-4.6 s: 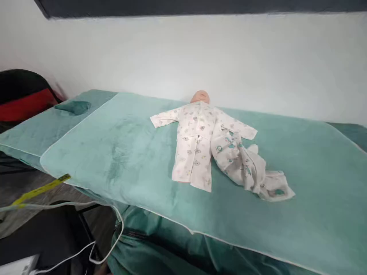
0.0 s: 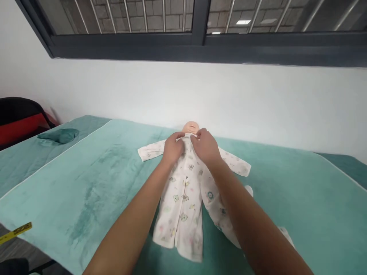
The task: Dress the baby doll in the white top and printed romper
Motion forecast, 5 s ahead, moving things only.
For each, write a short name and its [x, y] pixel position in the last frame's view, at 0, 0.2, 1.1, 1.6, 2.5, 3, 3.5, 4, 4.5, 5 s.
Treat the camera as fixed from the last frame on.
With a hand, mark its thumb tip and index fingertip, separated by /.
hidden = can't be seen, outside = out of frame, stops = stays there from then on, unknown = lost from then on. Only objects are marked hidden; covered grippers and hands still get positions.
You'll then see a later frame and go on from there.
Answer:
white long-sleeved baby top: [189, 157] [190, 158] [192, 157] [190, 157] [194, 158] [195, 160] [194, 146] [197, 157] [198, 159] [193, 156]
white romper with teal print: [224, 210] [224, 210] [224, 210] [224, 210] [224, 210] [224, 210] [224, 210] [240, 212] [253, 213] [237, 191]
left hand: [181, 142]/[187, 136] [184, 140]/[191, 135] [187, 144]/[194, 140] [184, 146]/[192, 142] [185, 146]/[193, 143] [185, 151]/[191, 150] [188, 155]/[192, 150] [187, 153]/[192, 153] [186, 152]/[192, 153] [182, 153]/[192, 153]
right hand: [193, 139]/[195, 138] [190, 136]/[194, 140] [203, 136]/[204, 142] [190, 146]/[194, 149] [193, 142]/[193, 145] [198, 141]/[199, 145] [182, 154]/[181, 150] [205, 170]/[206, 160] [216, 168]/[222, 161] [188, 156]/[193, 161]

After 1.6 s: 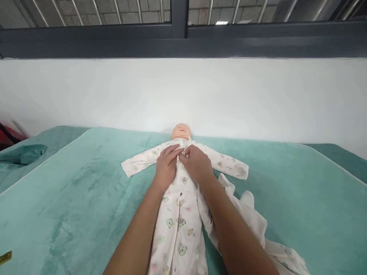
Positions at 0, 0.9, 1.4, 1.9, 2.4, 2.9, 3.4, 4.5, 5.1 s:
white long-sleeved baby top: [183, 164] [189, 165] [189, 167] [187, 152] [191, 164] [192, 165] [187, 162] [188, 166] [186, 165]
white romper with teal print: [251, 222] [251, 222] [251, 222] [251, 222] [247, 235] [264, 236] [247, 219] stops
left hand: [175, 156]/[184, 149] [177, 155]/[185, 150] [177, 162]/[184, 159] [181, 166]/[184, 160] [179, 164]/[185, 163] [178, 163]/[185, 163] [173, 164]/[185, 163] [181, 171]/[186, 166] [179, 166]/[183, 163]
right hand: [182, 154]/[187, 157] [185, 150]/[186, 153] [191, 149]/[192, 153] [172, 171]/[171, 165] [202, 183]/[202, 170] [214, 178]/[219, 168] [181, 168]/[187, 172] [187, 166]/[189, 168] [187, 166]/[187, 167]

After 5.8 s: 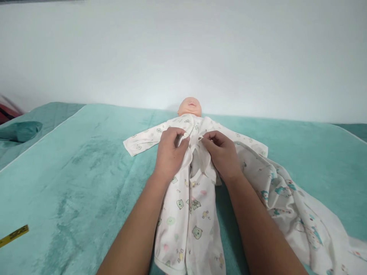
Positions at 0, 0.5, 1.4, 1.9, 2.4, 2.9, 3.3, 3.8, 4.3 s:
white long-sleeved baby top: [194, 141] [214, 139] [212, 138] [211, 138] [211, 138] [211, 138] [215, 139] [229, 149] [229, 150]
left hand: [186, 139]/[187, 137] [137, 138]/[132, 133] [158, 134]/[163, 127] [171, 136]/[175, 129] [171, 135]/[176, 128] [171, 135]/[176, 129] [171, 135]/[175, 129] [170, 135]/[175, 129] [165, 134]/[169, 126]
right hand: [204, 141]/[204, 142] [226, 138]/[225, 141] [222, 141]/[220, 135] [220, 140]/[219, 137] [218, 139]/[217, 136] [218, 139]/[217, 136] [225, 147]/[224, 146] [260, 158]/[259, 165] [267, 148]/[266, 146]

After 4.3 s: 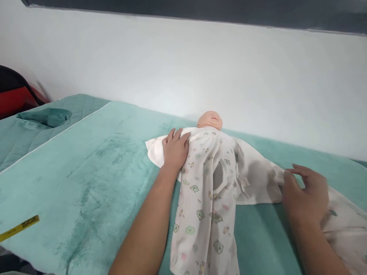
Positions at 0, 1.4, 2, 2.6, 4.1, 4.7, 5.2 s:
baby doll: [209, 162] [229, 151] [211, 158] [211, 163] [194, 157] [192, 153] [195, 159]
white long-sleeved baby top: [249, 170] [191, 156] [181, 157] [250, 181] [242, 169] [244, 169] [251, 181]
left hand: [186, 142]/[190, 135] [167, 140]/[170, 128] [167, 140]/[172, 130] [221, 144]/[231, 137] [224, 136]/[227, 131] [219, 130]/[223, 126] [227, 146]/[227, 142]
right hand: [289, 175]/[287, 172] [203, 125]/[205, 121] [220, 134]/[214, 132] [245, 147]/[240, 138] [256, 150]/[261, 140] [253, 156]/[244, 146] [260, 141]/[259, 138]

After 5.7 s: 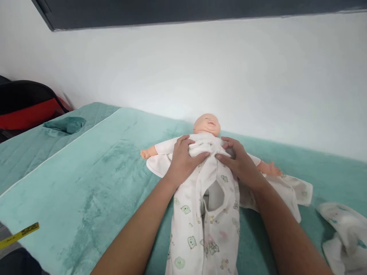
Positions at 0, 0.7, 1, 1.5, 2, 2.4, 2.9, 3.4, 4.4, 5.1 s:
white printed baby pants: [204, 210] [204, 221] [203, 227] [202, 253] [202, 267] [198, 269] outside outside outside hidden
left hand: [206, 154]/[196, 145] [204, 151]/[193, 159] [204, 151]/[189, 161] [193, 177]/[181, 183] [187, 233]/[183, 202] [180, 214]/[170, 213] [177, 252]/[162, 248] outside/[171, 260] outside unknown
right hand: [216, 156]/[222, 150] [217, 156]/[227, 159] [219, 162]/[232, 170] [220, 195]/[233, 199] [222, 218]/[230, 210] [219, 217]/[235, 226] [217, 251]/[230, 256] outside outside unknown

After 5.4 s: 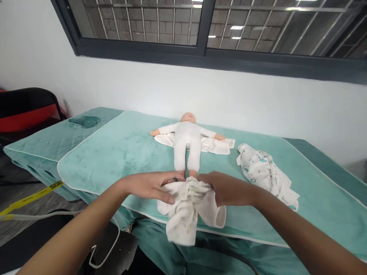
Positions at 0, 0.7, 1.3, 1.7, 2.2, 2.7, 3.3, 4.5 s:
white printed baby pants: [189, 206] [176, 205] [167, 196] [171, 192] [174, 195] [175, 180] [179, 166] [167, 162]
left hand: [175, 204]/[187, 179] [167, 206]/[168, 198] [148, 160]/[148, 162] [151, 166]/[146, 167] [158, 167]/[155, 171] [160, 143]/[159, 141] [190, 176]/[172, 151] [165, 147]/[160, 143]
right hand: [208, 203]/[201, 195] [177, 187]/[182, 187] [166, 175]/[181, 180] [183, 160]/[197, 164] [188, 165]/[207, 171] [186, 143]/[187, 141] [182, 137]/[182, 129] [182, 159]/[181, 164]

